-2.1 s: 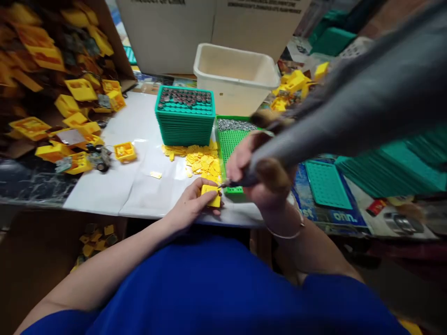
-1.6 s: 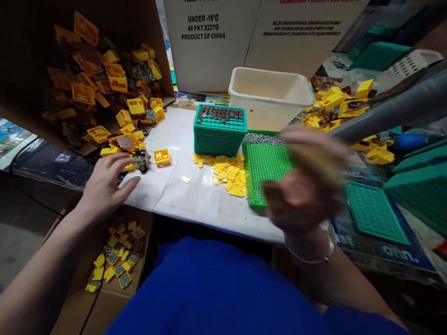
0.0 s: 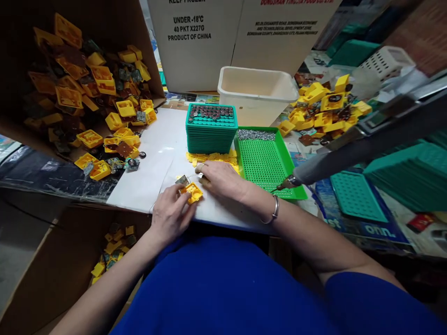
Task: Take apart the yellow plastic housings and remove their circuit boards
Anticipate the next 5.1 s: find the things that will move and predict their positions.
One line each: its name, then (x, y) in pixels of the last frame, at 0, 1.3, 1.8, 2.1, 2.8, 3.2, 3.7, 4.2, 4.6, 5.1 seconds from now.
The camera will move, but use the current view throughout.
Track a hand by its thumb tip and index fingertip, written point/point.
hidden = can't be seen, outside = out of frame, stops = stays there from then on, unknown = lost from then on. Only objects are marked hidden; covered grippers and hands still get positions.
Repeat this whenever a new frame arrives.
yellow plastic housing: (191, 194) (189, 200) (195, 209) (195, 208) (208, 201) (205, 199) (211, 210) (214, 198) (217, 194) (213, 194)
small circuit board with wired speaker: (182, 181) (191, 191) (192, 193) (192, 193) (210, 188) (212, 184) hidden hidden hidden hidden
left hand: (194, 202)/(191, 197) (189, 202)/(195, 200) (199, 215)/(196, 203) (199, 212)/(196, 200) (221, 210)/(214, 189) (220, 205)/(208, 189) (223, 214)/(222, 203) (226, 201)/(224, 188) (226, 199)/(222, 185) (222, 194)/(217, 184)
right hand: (203, 176)/(198, 174) (216, 206)/(219, 208) (222, 203)/(218, 206) (218, 201)/(216, 204) (213, 205)/(216, 204) (222, 201)/(211, 199) (226, 210)/(210, 200) (222, 209)/(219, 196) (227, 211)/(215, 206) (229, 219)/(218, 211)

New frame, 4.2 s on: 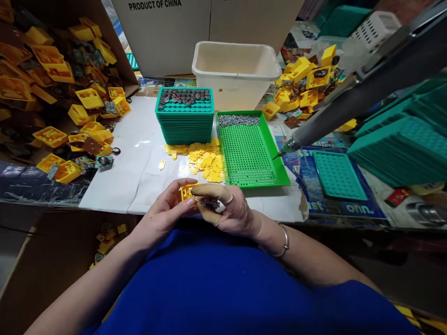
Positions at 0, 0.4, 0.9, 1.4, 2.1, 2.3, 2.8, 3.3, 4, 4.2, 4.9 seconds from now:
gray electric screwdriver: (370, 88) (370, 88) (370, 88) (370, 88) (370, 88) (370, 88) (370, 88) (356, 81) (338, 91) (390, 68) (407, 61)
yellow plastic housing: (189, 195) (191, 191) (190, 190) (191, 196) (188, 196) (189, 194) (202, 192) (214, 189) stops
small circuit board with wired speaker: hidden hidden hidden (190, 203) (187, 194) (187, 192) (202, 192) (214, 189) stops
left hand: (199, 198)/(200, 183) (198, 196)/(198, 180) (198, 190)/(195, 179) (197, 201)/(201, 187) (190, 197)/(198, 184) (193, 195)/(197, 184) (203, 192)/(207, 182) (213, 188)/(218, 181) (214, 189)/(217, 181) (215, 189)/(218, 180) (215, 187)/(219, 184)
right hand: (197, 206)/(191, 193) (200, 208)/(185, 205) (204, 216)/(193, 209) (194, 202)/(186, 197) (189, 194)/(188, 195) (188, 192)/(192, 193) (346, 89)/(374, 55) (274, 127)/(262, 133) (264, 129)/(252, 137) (282, 122)/(264, 131) unknown

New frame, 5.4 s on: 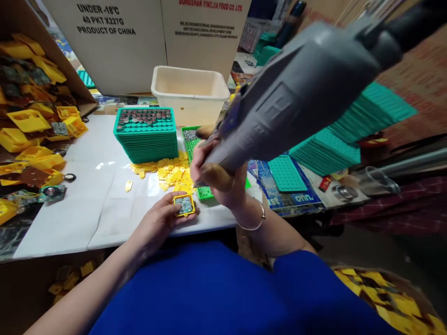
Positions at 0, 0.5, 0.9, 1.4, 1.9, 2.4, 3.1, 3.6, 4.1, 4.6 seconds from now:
yellow plastic housing: (184, 206) (161, 211) (152, 210) (154, 211) (152, 217) (149, 206) (153, 206) (153, 205) (151, 207) (127, 225)
left hand: (185, 205)/(187, 196) (161, 203)/(168, 196) (148, 203)/(157, 196) (150, 205)/(158, 198) (150, 210)/(159, 202) (157, 214)/(148, 192) (167, 212)/(153, 190) (156, 209)/(149, 191) (158, 215)/(153, 197) (128, 222)/(131, 214)
right hand: (197, 158)/(197, 164) (174, 154)/(157, 148) (148, 124)/(145, 127) (145, 122)/(147, 127) (149, 117)/(141, 121) (140, 165)/(140, 169) (153, 199)/(152, 199) (156, 197)/(156, 199) (152, 210)/(155, 209) (132, 199)/(139, 200)

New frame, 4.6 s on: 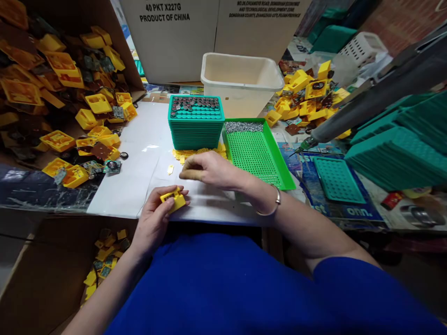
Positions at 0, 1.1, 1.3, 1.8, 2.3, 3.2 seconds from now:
gray electric screwdriver: (381, 93) (381, 93) (381, 93) (381, 93) (381, 93) (349, 105)
yellow plastic housing: (173, 201) (198, 200) (208, 197) (213, 201) (219, 199) (226, 196)
left hand: (175, 198)/(176, 192) (204, 195)/(207, 193) (213, 196)/(212, 186) (220, 207)/(222, 194) (230, 194)/(225, 193) (238, 191)/(230, 192)
right hand: (177, 179)/(182, 181) (214, 203)/(213, 207) (216, 195)/(210, 190) (211, 196)/(211, 192) (372, 112)/(410, 73) (275, 136)/(271, 135)

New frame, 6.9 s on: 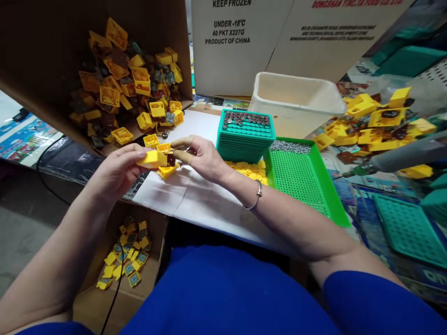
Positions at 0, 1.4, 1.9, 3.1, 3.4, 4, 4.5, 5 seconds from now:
yellow plastic housing: (152, 160) (84, 100) (80, 109) (118, 142) (122, 153) stops
yellow plastic housing: hidden (172, 158) (168, 166) (234, 171) (237, 171) (204, 188) (202, 169) (220, 181)
yellow plastic housing: hidden hidden hidden (218, 190) (214, 194) (163, 165) (141, 153) (153, 154)
small circuit board with wired speaker: hidden hidden hidden (242, 186) (244, 187) (211, 177) (206, 158) hidden
left hand: (148, 154)/(143, 157) (67, 72)/(81, 81) (72, 91)/(75, 95) (125, 137)/(113, 139) (206, 189)/(204, 174) (178, 163)/(177, 158) (141, 141)/(147, 137) (213, 193)/(214, 164)
right hand: (173, 157)/(168, 152) (190, 134)/(188, 131) (185, 161)/(178, 158) (241, 173)/(241, 166) (246, 175)/(246, 169) (225, 170)/(225, 162) (198, 143)/(197, 135) (212, 161)/(211, 151)

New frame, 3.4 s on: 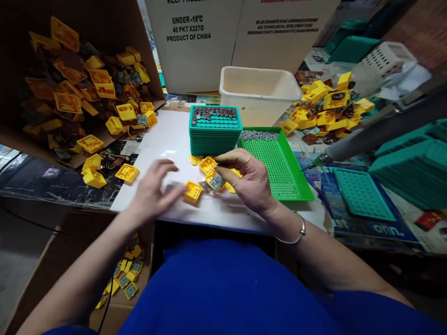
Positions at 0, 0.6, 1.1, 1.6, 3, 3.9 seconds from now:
yellow plastic housing: (207, 166) (179, 187) (174, 168) (191, 178) (208, 200) (213, 200)
yellow plastic housing: (192, 192) (137, 170) (110, 161) (126, 160) stops
small circuit board with wired speaker: (215, 181) (184, 175) (176, 157) hidden (221, 186) (226, 185)
left hand: (183, 187)/(179, 173) (146, 166)/(146, 161) (101, 148)/(109, 144) (191, 191)/(189, 162) (212, 210)/(210, 194) (220, 207)/(215, 189)
right hand: (216, 168)/(215, 163) (197, 167)/(196, 159) (165, 144)/(163, 136) (180, 160)/(179, 150) (221, 201)/(214, 198) (232, 199)/(225, 192)

